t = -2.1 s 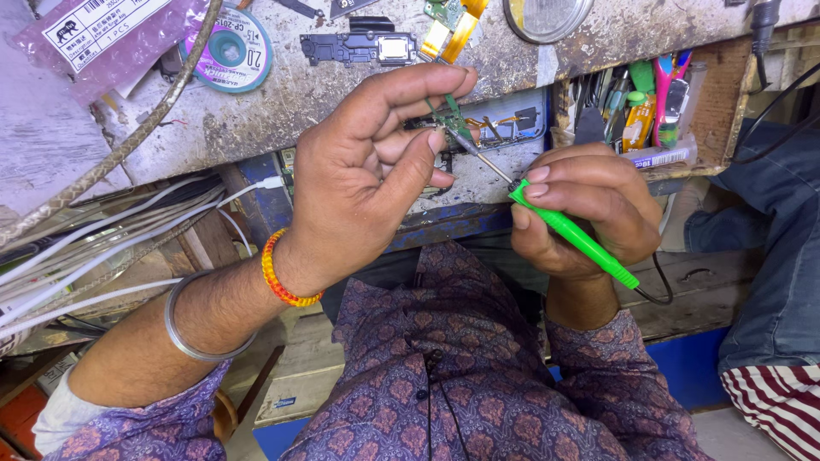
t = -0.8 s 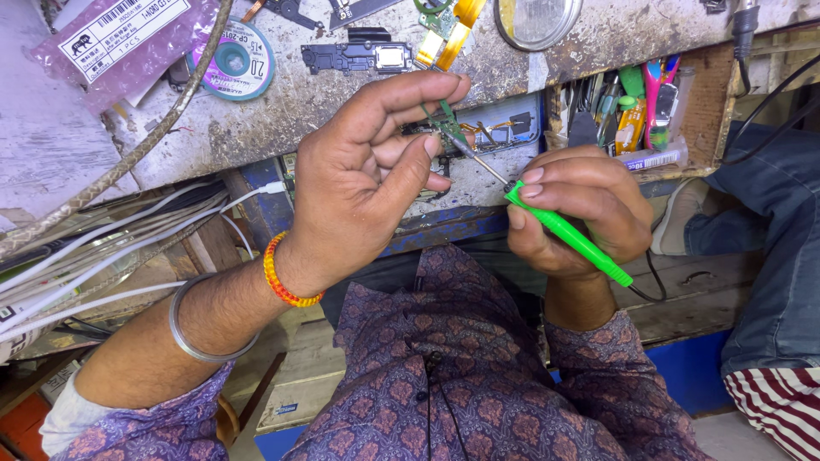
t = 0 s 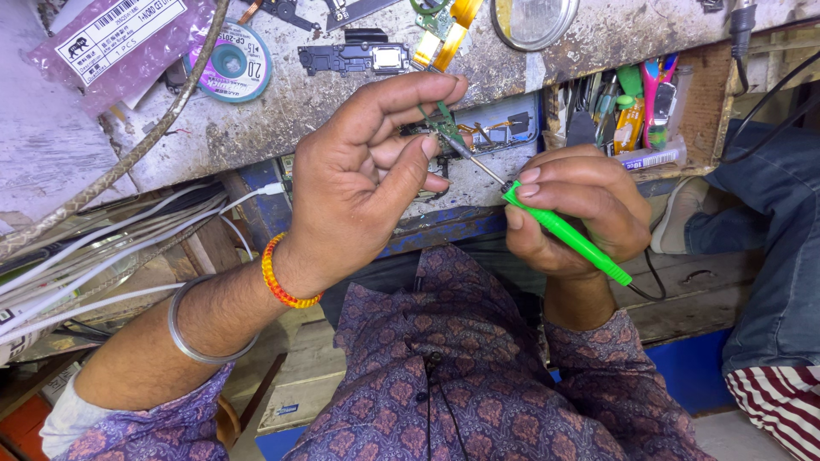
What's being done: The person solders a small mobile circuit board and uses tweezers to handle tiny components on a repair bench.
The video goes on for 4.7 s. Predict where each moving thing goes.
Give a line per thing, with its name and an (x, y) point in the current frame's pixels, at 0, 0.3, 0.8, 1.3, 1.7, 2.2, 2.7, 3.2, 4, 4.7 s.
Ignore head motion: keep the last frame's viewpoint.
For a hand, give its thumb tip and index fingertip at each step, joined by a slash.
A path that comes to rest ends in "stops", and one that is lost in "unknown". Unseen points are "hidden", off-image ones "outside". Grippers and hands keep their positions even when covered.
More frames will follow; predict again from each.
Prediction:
green soldering iron: (542, 215) (542, 215) (541, 213) (547, 213) (544, 214) (545, 213) (545, 214) (581, 219) (804, 264) outside
small green circuit board: (443, 127) (444, 127) (446, 126) (446, 126) (447, 127) (446, 127) (445, 127) (445, 132) (444, 139) (426, 141)
right hand: (511, 198)/(532, 186) (510, 198)/(532, 186) (510, 195)/(531, 183) (519, 197)/(540, 186) (513, 197)/(534, 184) (513, 196)/(535, 185) (511, 192)/(534, 185) (543, 200)/(569, 184) (744, 241)/(789, 183) outside

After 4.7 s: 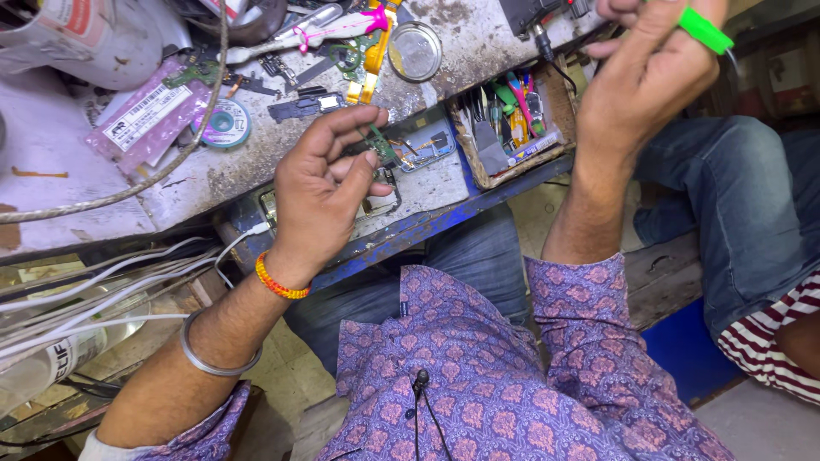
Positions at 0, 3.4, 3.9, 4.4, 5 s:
green soldering iron: (689, 20) (680, 38) stops

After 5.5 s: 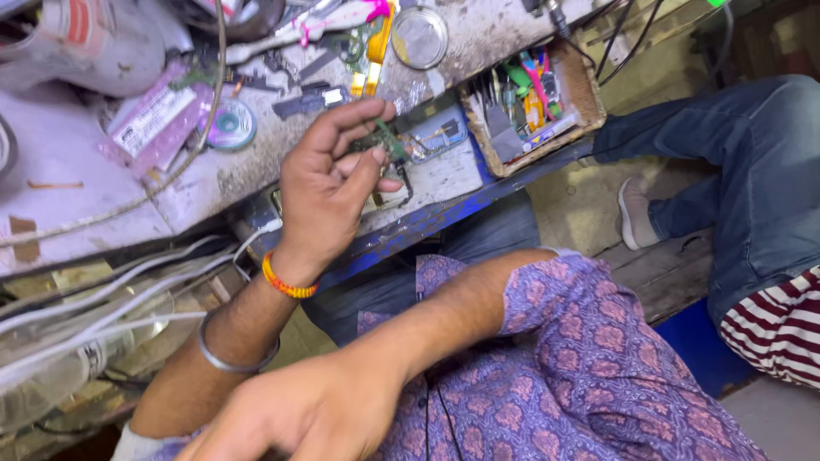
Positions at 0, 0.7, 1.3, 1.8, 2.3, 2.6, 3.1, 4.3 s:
green soldering iron: (716, 3) (716, 3) (716, 3) (716, 3) (716, 3) (716, 3) hidden (512, 125)
left hand: (380, 152)/(376, 101) (366, 152)/(361, 103) (368, 153)/(365, 105) (370, 156)/(365, 105) (368, 156)/(364, 105) (371, 157)/(368, 106) (371, 158)/(364, 101) (371, 156)/(377, 120)

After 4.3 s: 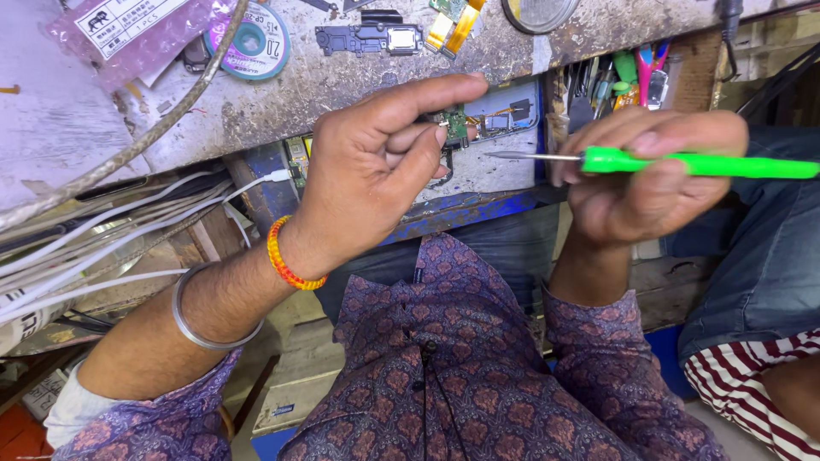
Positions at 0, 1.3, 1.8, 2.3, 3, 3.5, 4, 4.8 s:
green soldering iron: (653, 163) (597, 148) (600, 147) (595, 150) (588, 154) (589, 155) (587, 154) (633, 149)
right hand: (664, 177)/(653, 141) (594, 149)/(621, 123) (594, 147)/(620, 122) (585, 148)/(620, 122) (572, 156)/(618, 126) (572, 155)/(618, 126) (571, 155)/(617, 126) (624, 152)/(660, 126)

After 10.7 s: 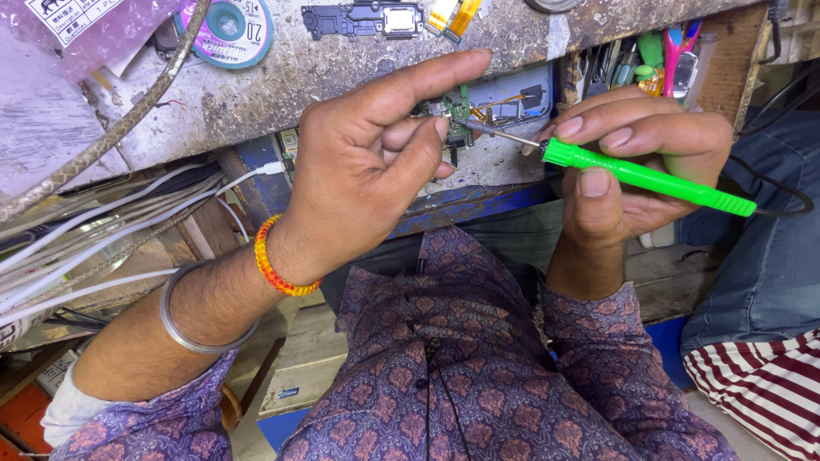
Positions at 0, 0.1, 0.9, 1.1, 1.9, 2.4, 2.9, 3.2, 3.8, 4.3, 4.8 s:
green soldering iron: (607, 166) (607, 167) (612, 167) (607, 166) (621, 172) (652, 177) (691, 180) (741, 194) outside outside outside
small green circuit board: (455, 117) (454, 117) (456, 118) (455, 116) (455, 119) (450, 125) (449, 136) (443, 134) (440, 130) (445, 129) (445, 125)
left hand: (441, 125)/(468, 71) (441, 125)/(467, 71) (441, 126)/(467, 71) (440, 125)/(467, 69) (440, 128)/(467, 67) (430, 138)/(462, 65) (430, 142)/(464, 70) (426, 141)/(464, 71) (427, 137)/(465, 79) stops
right hand: (591, 162)/(634, 132) (591, 163)/(635, 134) (595, 164)/(642, 131) (592, 163)/(635, 133) (608, 167)/(651, 136) (655, 174)/(679, 135) (725, 176)/(696, 135) (790, 195)/(746, 153) outside outside outside/(709, 175)

